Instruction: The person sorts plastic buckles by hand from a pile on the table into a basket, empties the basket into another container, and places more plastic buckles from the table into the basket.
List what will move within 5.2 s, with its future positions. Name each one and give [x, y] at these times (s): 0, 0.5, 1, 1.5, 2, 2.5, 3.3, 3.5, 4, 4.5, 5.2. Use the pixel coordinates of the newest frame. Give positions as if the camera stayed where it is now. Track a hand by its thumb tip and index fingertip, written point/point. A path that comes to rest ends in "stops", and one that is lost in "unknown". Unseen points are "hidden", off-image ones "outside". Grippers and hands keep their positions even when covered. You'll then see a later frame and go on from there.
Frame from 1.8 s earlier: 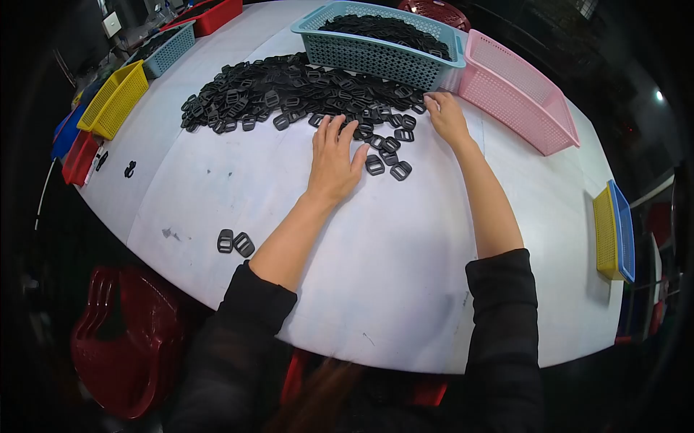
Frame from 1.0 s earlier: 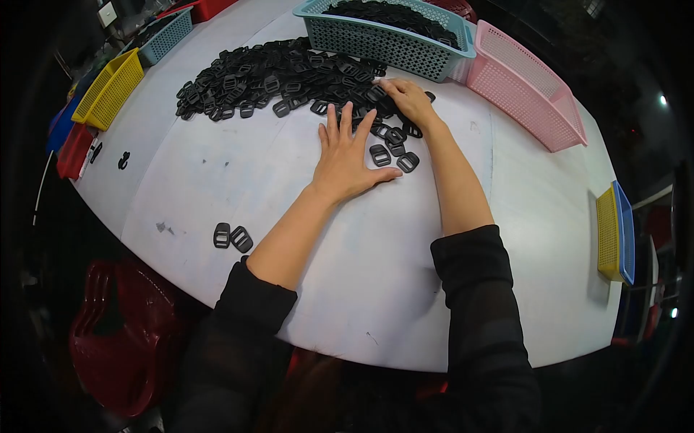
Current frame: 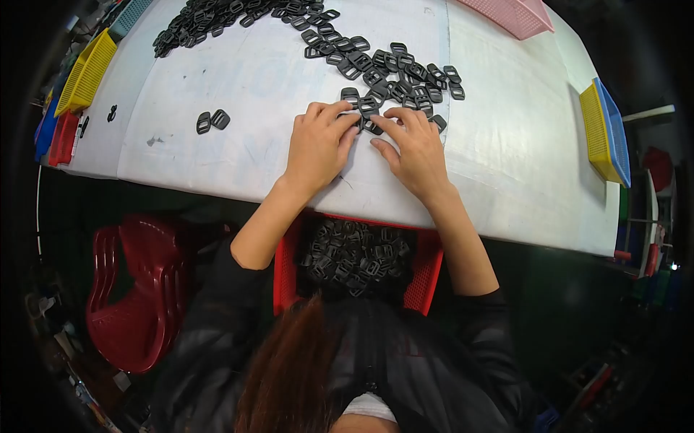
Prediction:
black plastic buckle: [374, 124] [387, 182] stops
black plastic buckle: [354, 121] [367, 166] [360, 170] stops
black plastic buckle: hidden [369, 110] [382, 143] [390, 147] stops
black plastic buckle: hidden hidden hidden [374, 120] [360, 124] [346, 128] stops
black plastic buckle: hidden hidden hidden [413, 106] [413, 153] stops
black plastic buckle: hidden hidden hidden hidden [436, 125] [440, 138] [421, 168] [421, 168] [425, 168] [425, 176] [425, 176]
black plastic buckle: hidden hidden hidden hidden [427, 107] [427, 107] [427, 107] [427, 107] [427, 107] [427, 107] [345, 144]
left hand: [352, 130]/[357, 111] [358, 171]/[366, 157] [368, 108]/[375, 91] [369, 128]/[363, 119] [401, 102]/[404, 87] [377, 103]/[369, 100] [338, 111]/[349, 102] [347, 107]/[359, 100] [308, 98]/[322, 91] [310, 105]/[326, 96] [300, 66]/[348, 48]
right hand: [376, 142]/[376, 125] [382, 137]/[383, 120] [394, 136]/[394, 129] [407, 116]/[412, 107] [429, 121]/[436, 108] [432, 139]/[442, 123] [441, 143]/[428, 125] [432, 134]/[416, 116] [447, 172]/[431, 157] [425, 118]/[435, 101] [347, 158]/[342, 140]

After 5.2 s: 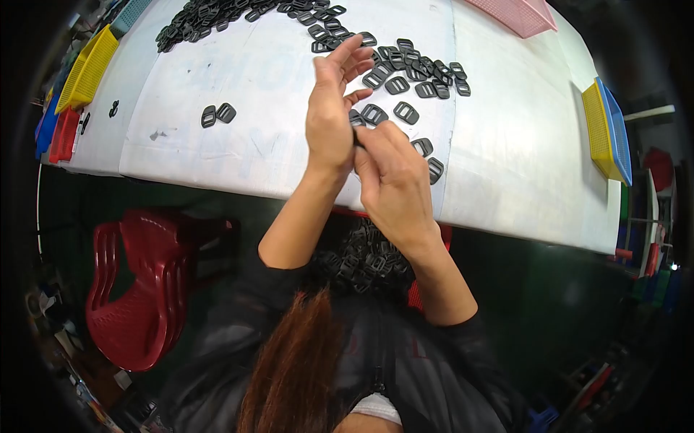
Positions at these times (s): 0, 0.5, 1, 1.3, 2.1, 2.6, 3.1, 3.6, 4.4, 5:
black plastic buckle: [358, 135] [360, 157] [335, 133] [311, 144] [340, 137] [357, 133] [361, 133] [438, 137] hidden hidden
left hand: [315, 56]/[359, 41] [249, 53]/[298, 29] [286, 78]/[333, 62] [262, 88]/[305, 59] [237, 95]/[280, 66] [292, 86]/[349, 80] [333, 112]/[365, 109] [359, 103]/[366, 89] [367, 164]/[373, 174] [343, 154]/[352, 143]
right hand: [359, 150]/[355, 131] [358, 171]/[352, 145] [338, 142]/[337, 125] [320, 152]/[311, 130] [287, 176]/[272, 151] [377, 125]/[347, 119] [368, 134]/[354, 121] [437, 119]/[438, 111] [452, 69]/[453, 56] [429, 150]/[427, 130]

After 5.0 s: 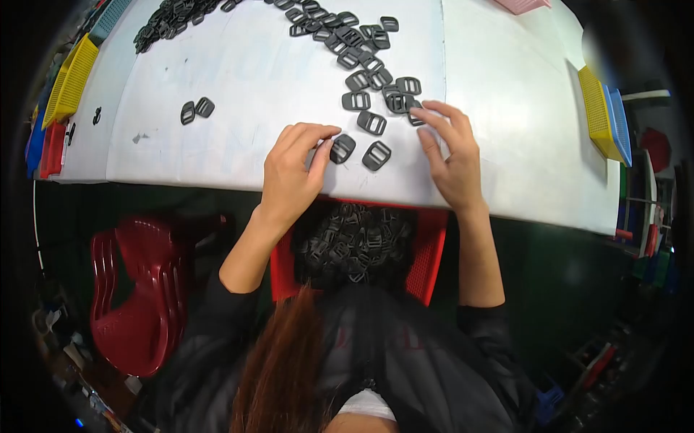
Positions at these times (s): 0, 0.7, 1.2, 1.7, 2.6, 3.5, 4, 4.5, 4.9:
black plastic buckle: [376, 156] [400, 165] [401, 164] [401, 164] [401, 164] [401, 164] [401, 164] hidden hidden
black plastic buckle: hidden hidden [396, 124] [395, 140] [395, 140] [395, 140] [395, 140] hidden hidden
left hand: [326, 141]/[334, 128] [374, 136]/[379, 119] [353, 115]/[361, 97] [362, 97]/[373, 84] [345, 70]/[355, 54] [320, 66]/[324, 53] [330, 81]/[342, 64] [353, 213]/[373, 184] [305, 18]/[300, 5]
right hand: [418, 132]/[415, 110] [408, 155]/[409, 138] [404, 135]/[402, 122] [437, 118]/[418, 93] [369, 78]/[367, 65] [439, 100]/[409, 81] [418, 117]/[407, 91] [382, 227]/[377, 195] [394, 29]/[395, 14]

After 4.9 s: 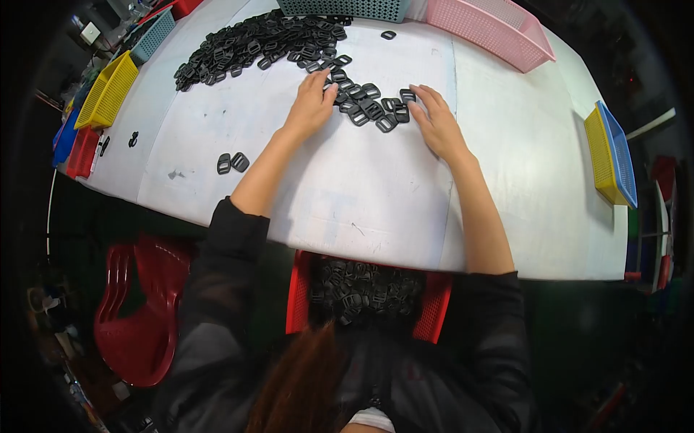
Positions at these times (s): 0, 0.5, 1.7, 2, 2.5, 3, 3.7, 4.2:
left hand: [333, 88]/[329, 74] [368, 197]/[384, 166] [352, 228]/[360, 212] [352, 152]/[359, 136] [393, 57]/[386, 33] [385, 64]/[385, 44] [361, 152]/[373, 131] [296, 184]/[306, 165]
right hand: [411, 104]/[412, 88] [414, 175]/[411, 154] [406, 194]/[413, 184] [375, 170]/[378, 157] [428, 166]/[427, 151] [414, 176]/[412, 160] [400, 177]/[401, 163] [395, 205]/[372, 188]

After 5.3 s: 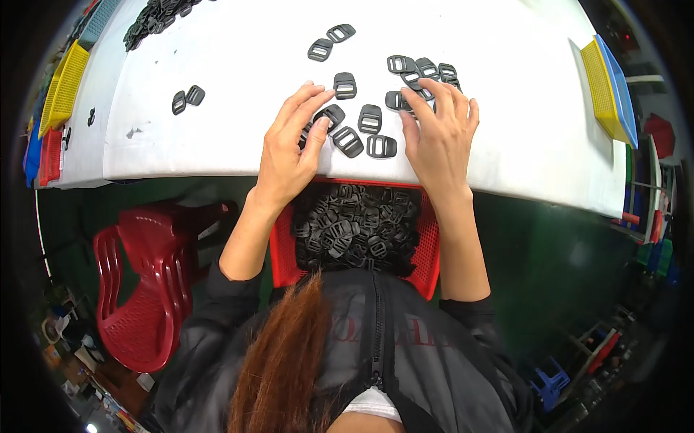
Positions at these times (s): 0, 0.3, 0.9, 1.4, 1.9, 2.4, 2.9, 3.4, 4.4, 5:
black plastic buckle: hidden hidden hidden [405, 75] [419, 140] [418, 145] [418, 145] [418, 145] hidden hidden
left hand: [324, 121]/[334, 94] [344, 112]/[359, 82] [343, 55]/[351, 28] [357, 85]/[375, 60] [413, 91]/[427, 76] [369, 100]/[379, 87] [429, 100]/[440, 87] [412, 93]/[418, 80] [363, 110]/[369, 75] [276, 46]/[282, 25]
right hand: [408, 115]/[405, 96] [415, 111]/[402, 95] [442, 107]/[426, 80] [405, 79]/[406, 69] [427, 131]/[426, 125] [446, 120]/[446, 101] [453, 103]/[458, 90] [470, 117]/[474, 100] [379, 115]/[391, 79] [415, 117]/[404, 103]

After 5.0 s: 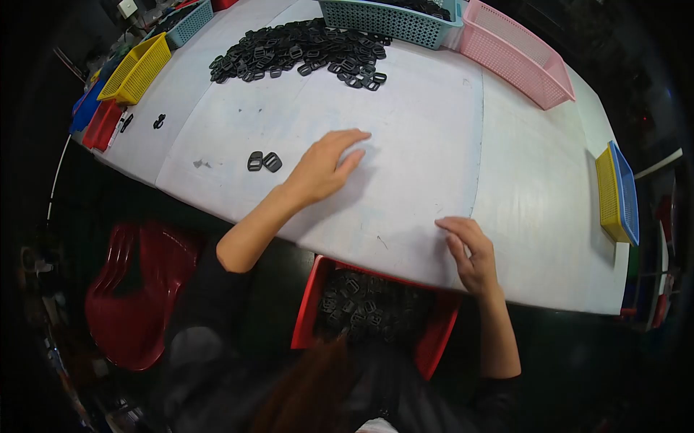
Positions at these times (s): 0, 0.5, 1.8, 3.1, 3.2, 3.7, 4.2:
black plastic buckle: hidden hidden hidden [437, 208] [430, 220] [409, 223] [409, 223]
left hand: [358, 154]/[365, 135] [360, 85]/[343, 67] [417, 179]/[409, 126] [429, 220]/[439, 203] [429, 222]/[435, 205] [382, 219]/[392, 206] [401, 188]/[408, 175]
right hand: [447, 237]/[442, 224] [377, 35]/[379, 34] [413, 121]/[409, 125] [474, 229]/[465, 210] [465, 217]/[456, 199] [423, 171]/[418, 163] [467, 218]/[456, 195]

